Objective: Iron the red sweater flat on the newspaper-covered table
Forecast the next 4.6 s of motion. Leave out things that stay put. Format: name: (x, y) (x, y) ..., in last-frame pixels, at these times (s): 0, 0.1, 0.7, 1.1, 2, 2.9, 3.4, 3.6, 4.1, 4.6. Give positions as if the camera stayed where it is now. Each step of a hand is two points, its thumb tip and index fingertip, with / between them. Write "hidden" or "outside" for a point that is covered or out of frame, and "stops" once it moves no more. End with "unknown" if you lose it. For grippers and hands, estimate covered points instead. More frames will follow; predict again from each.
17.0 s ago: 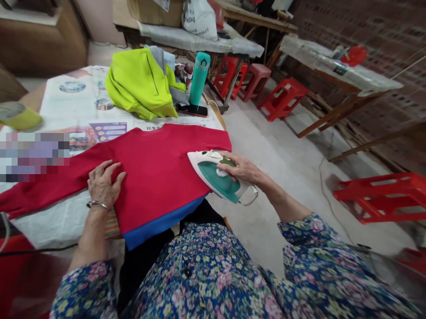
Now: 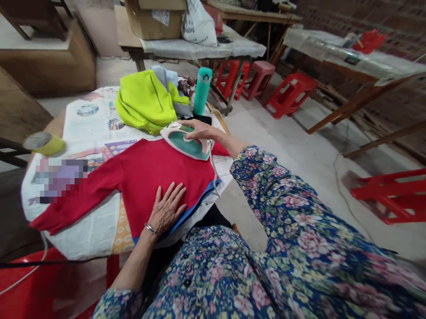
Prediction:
green and white iron: (187, 141) (196, 147) (216, 172) (215, 177) (153, 172) (146, 172) (166, 200) (156, 184) (155, 203) (201, 210)
left hand: (181, 204)/(185, 189) (181, 203)/(186, 188) (196, 217)/(199, 205) (198, 220)/(201, 213) (171, 222)/(159, 206) (169, 222)/(158, 207) (168, 222)/(151, 210) (169, 223)/(151, 211) (171, 222)/(133, 207) (171, 222)/(140, 202)
right hand: (187, 139)/(172, 125) (194, 143)/(183, 127) (217, 173)/(205, 148) (214, 173)/(207, 153) (145, 169)/(137, 148) (133, 168)/(125, 149) (155, 206)/(147, 178) (142, 184)/(141, 160) (132, 202)/(132, 180) (193, 204)/(185, 184)

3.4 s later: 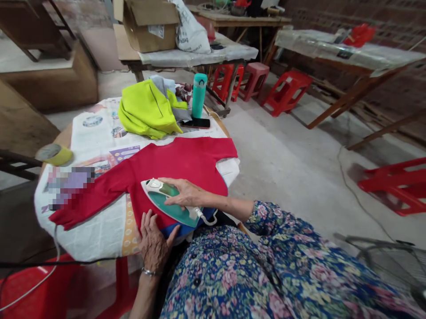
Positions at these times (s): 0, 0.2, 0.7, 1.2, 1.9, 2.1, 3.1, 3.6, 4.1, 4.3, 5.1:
green and white iron: (170, 201) (160, 187) (161, 205) (206, 209) (211, 165) (206, 148) (201, 149) (206, 161) (203, 158) (210, 165) (215, 191)
red sweater with blue hem: (168, 168) (168, 168) (168, 168) (168, 168) (168, 168) (168, 168) (168, 168) (167, 184) (164, 182) stops
left hand: (174, 224)/(157, 213) (175, 224)/(157, 214) (177, 224)/(139, 210) (177, 223)/(146, 205) (178, 225)/(158, 207) (177, 226)/(158, 208) (160, 172)/(154, 168) (141, 152)/(134, 153) (135, 154)/(128, 153) (155, 158)/(145, 147) (191, 210)/(194, 196)
right hand: (161, 207)/(151, 181) (147, 187)/(145, 164) (139, 204)/(138, 184) (197, 203)/(188, 185) (201, 149)/(200, 141) (194, 135)/(194, 130) (191, 136)/(188, 130) (196, 149)/(192, 140) (193, 145)/(192, 136) (203, 153)/(199, 143) (206, 185)/(198, 169)

